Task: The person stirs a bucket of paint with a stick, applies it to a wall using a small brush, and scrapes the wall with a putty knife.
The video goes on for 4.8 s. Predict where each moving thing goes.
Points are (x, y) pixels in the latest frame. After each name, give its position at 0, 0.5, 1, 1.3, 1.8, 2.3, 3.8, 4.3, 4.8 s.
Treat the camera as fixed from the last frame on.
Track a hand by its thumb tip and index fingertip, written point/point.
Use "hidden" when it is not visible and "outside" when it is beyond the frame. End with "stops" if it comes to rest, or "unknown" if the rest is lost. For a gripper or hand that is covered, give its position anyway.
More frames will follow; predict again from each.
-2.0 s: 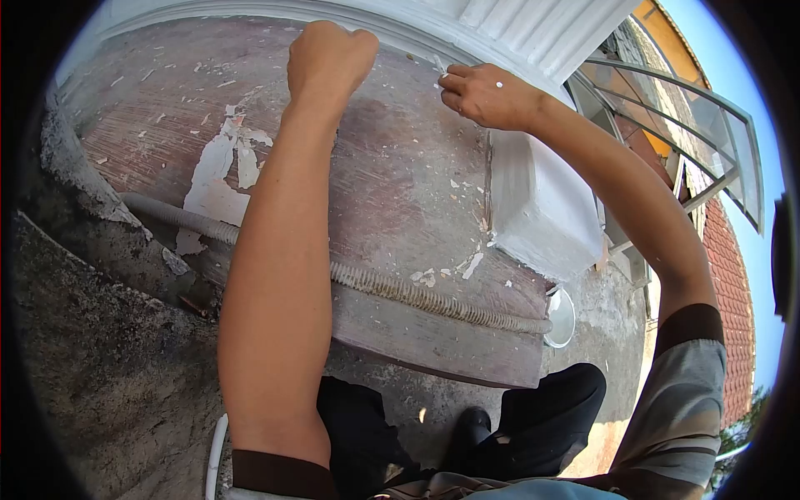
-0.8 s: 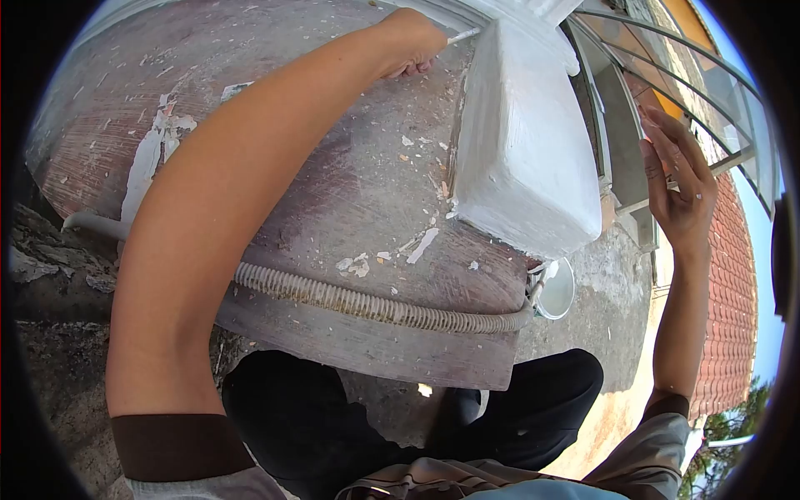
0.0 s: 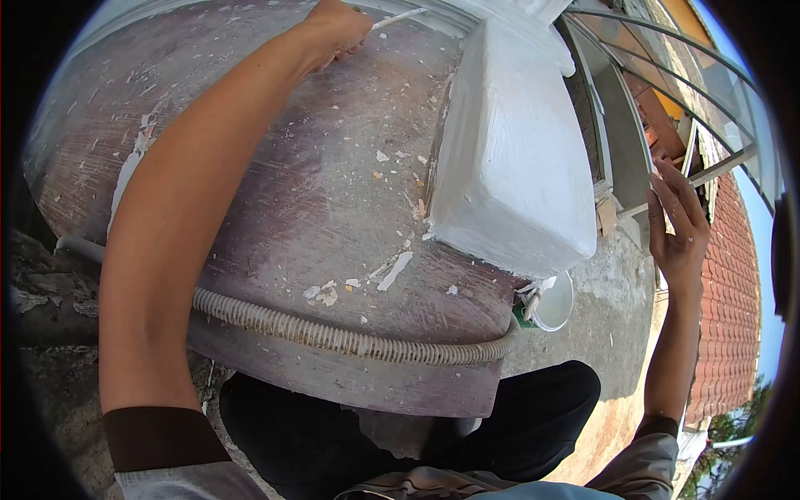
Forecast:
thin long-handled paintbrush: (381, 24) (324, 13) (400, 15) (411, 28) (326, 6) (359, 9) (434, 37) (420, 38) (420, 36)
left hand: (367, 31)/(364, 40) (301, 22)/(301, 31) (395, 35)/(385, 44) (396, 44)/(380, 43) (313, 22)/(306, 31) (339, 29)/(328, 35) (412, 58)/(397, 53) (399, 55)/(383, 50) (400, 54)/(390, 47)
right hand: (655, 194)/(654, 175) (671, 208)/(670, 190) (679, 215)/(680, 198) (683, 218)/(683, 201) (687, 223)/(687, 209) (685, 219)/(686, 205) (686, 238)/(686, 221) (680, 238)/(680, 221) (677, 240)/(677, 224)

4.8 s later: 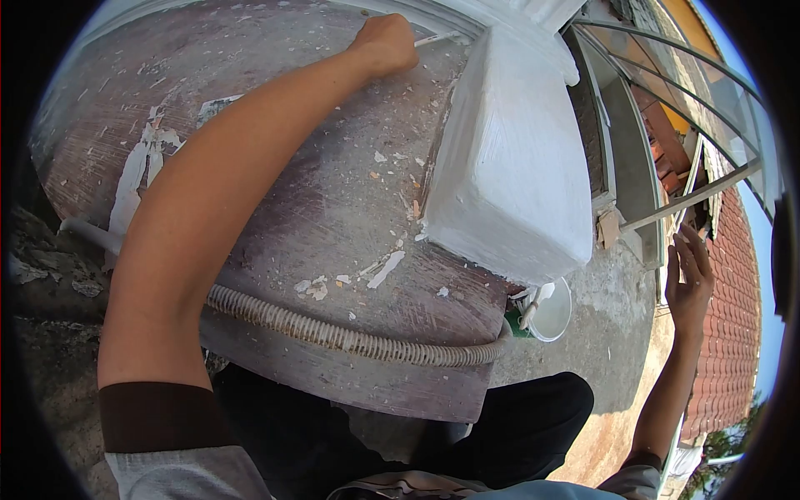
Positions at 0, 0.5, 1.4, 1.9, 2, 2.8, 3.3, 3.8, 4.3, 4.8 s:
thin long-handled paintbrush: (424, 41) (410, 37) (348, 13) (385, 23) (409, 36) (348, 15) (404, 29) (411, 7) (702, 199) (647, 317)
left hand: (404, 58)/(394, 51) (388, 48)/(379, 43) (320, 19)/(314, 26) (375, 41)/(360, 42) (395, 53)/(379, 48) (326, 26)/(317, 30) (381, 46)/(372, 48) (393, 28)/(386, 44) (686, 238)/(669, 212) (694, 206)/(667, 152)
right hand: (677, 250)/(676, 234) (675, 252)/(676, 236) (683, 262)/(685, 246) (688, 272)/(690, 258) (686, 273)/(687, 259) (686, 277)/(688, 264) (682, 272)/(685, 257) (692, 250)/(701, 230) (682, 233)/(702, 211) (647, 318)/(646, 313)

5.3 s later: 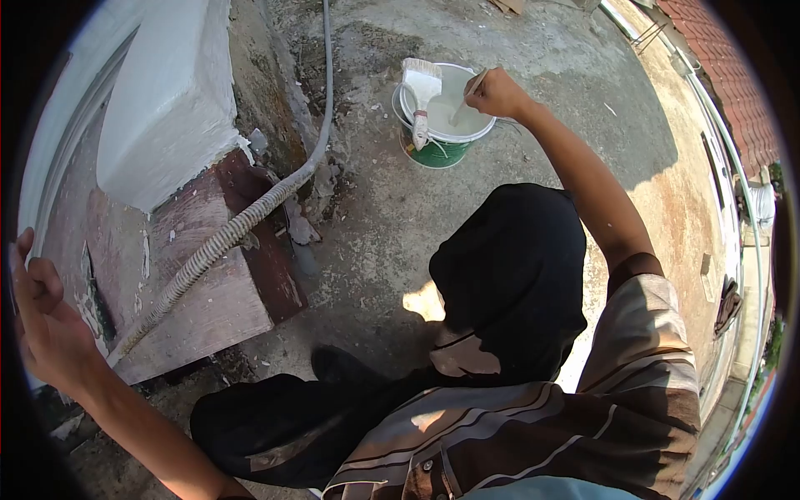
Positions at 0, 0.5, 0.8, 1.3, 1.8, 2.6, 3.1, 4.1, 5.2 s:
thin long-handled paintbrush: (470, 92) (512, 76) (514, 80) (522, 79) outside hidden (45, 214) (79, 127) (61, 163)
right hand: (469, 97)/(468, 95) (512, 75)/(517, 77) (516, 73)/(523, 78) (534, 68)/(534, 76) outside unknown

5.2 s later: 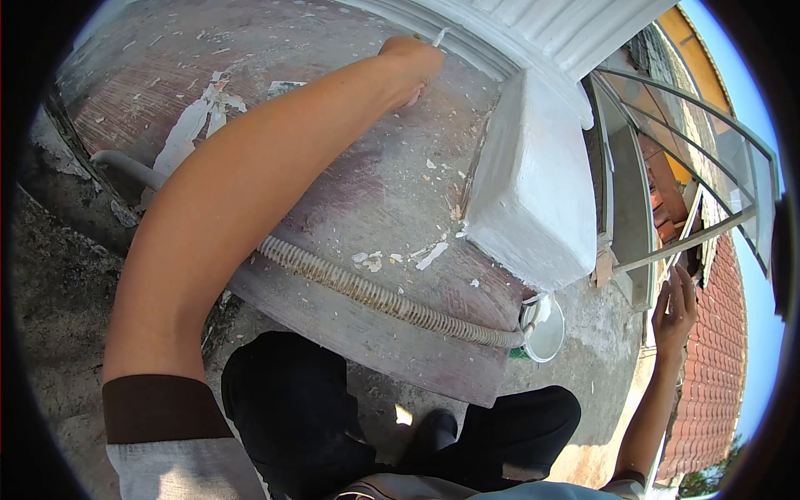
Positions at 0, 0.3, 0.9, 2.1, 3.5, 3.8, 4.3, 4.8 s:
thin long-handled paintbrush: (438, 41) (412, 25) (430, 34) (373, 3) (392, 13) (437, 33) (395, 11) (440, 33)
left hand: (422, 64)/(427, 67) (402, 48)/(407, 49) (416, 55)/(420, 59) (358, 21)/(361, 23) (382, 31)/(388, 31) (422, 58)/(429, 59) (365, 18)/(372, 20) (425, 55)/(431, 54)
right hand: (671, 287)/(675, 267) (670, 289)/(672, 271) (671, 293)/(673, 274) (672, 286)/(676, 268) (676, 295)/(680, 277) (675, 299)/(679, 280) (680, 311)/(684, 294) (679, 309)/(684, 292)

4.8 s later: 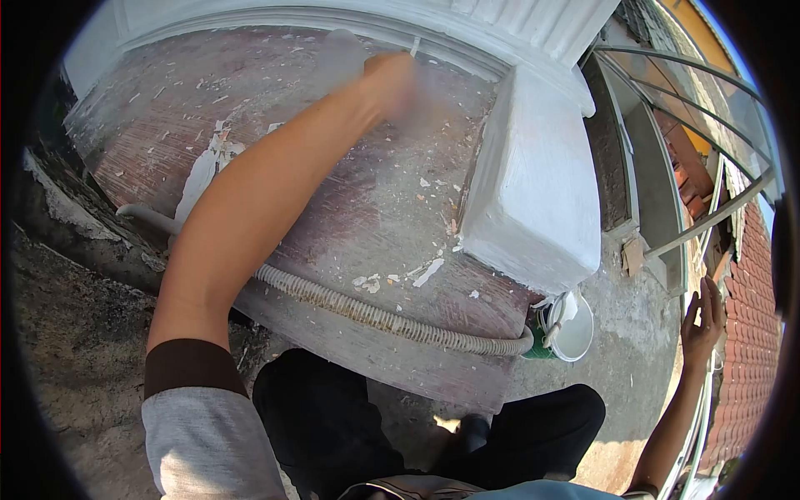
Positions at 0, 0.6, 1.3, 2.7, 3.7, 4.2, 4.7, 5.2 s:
thin long-handled paintbrush: (414, 50) (348, 30) (403, 53) (405, 49) (465, 82) (492, 89) (404, 37) (704, 280)
left hand: (404, 75)/(409, 73) (340, 50)/(347, 50) (388, 78)/(395, 80) (401, 72)/(405, 71) (445, 97)/(451, 102) (473, 101)/(478, 105) (404, 54)/(413, 54) (687, 322)/(683, 315)
right hand: (702, 297)/(705, 278) (708, 297)/(711, 276) (704, 297)/(709, 278) (701, 302)/(705, 283) (704, 312)/(709, 294) (710, 315)/(715, 296) (706, 314)/(715, 296) (683, 312)/(697, 290)

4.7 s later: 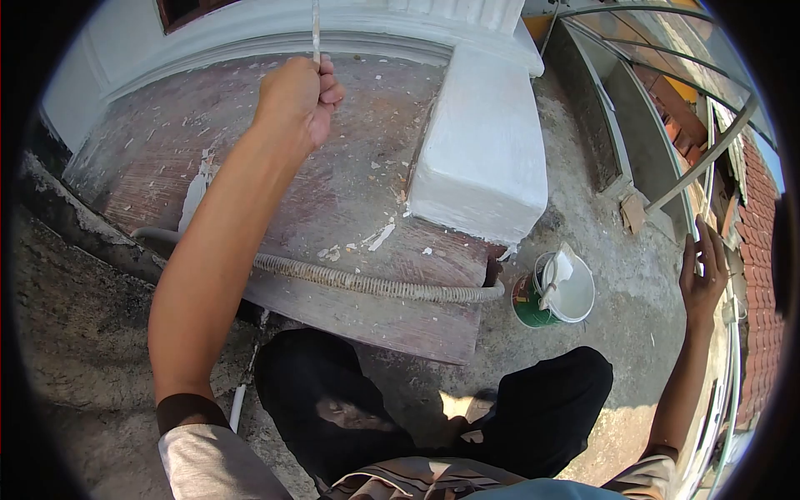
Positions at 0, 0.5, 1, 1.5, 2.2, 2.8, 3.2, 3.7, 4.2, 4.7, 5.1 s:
thin long-handled paintbrush: (316, 52) (666, 191) (650, 305) (592, 297) (622, 289) (625, 317) (632, 325) (702, 234) (336, 42) (200, 68) (216, 56)
left hand: (319, 66)/(328, 63) (658, 241)/(655, 236) (595, 232)/(588, 179) (521, 230)/(529, 170) (508, 227)/(520, 207) (517, 230)/(531, 180) (531, 243)/(549, 206) (611, 289)/(613, 260) (355, 42)/(373, 52) (205, 81)/(211, 85) (216, 68)/(221, 68)
right hand: (695, 240)/(699, 217) (657, 234)/(660, 203) (662, 305)/(659, 304) (596, 295)/(596, 292) (628, 283)/(630, 288) (651, 314)/(647, 317) (657, 344)/(653, 341) (704, 289)/(708, 269) (484, 134)/(431, 93) (678, 230)/(677, 206) (687, 270)/(689, 256)

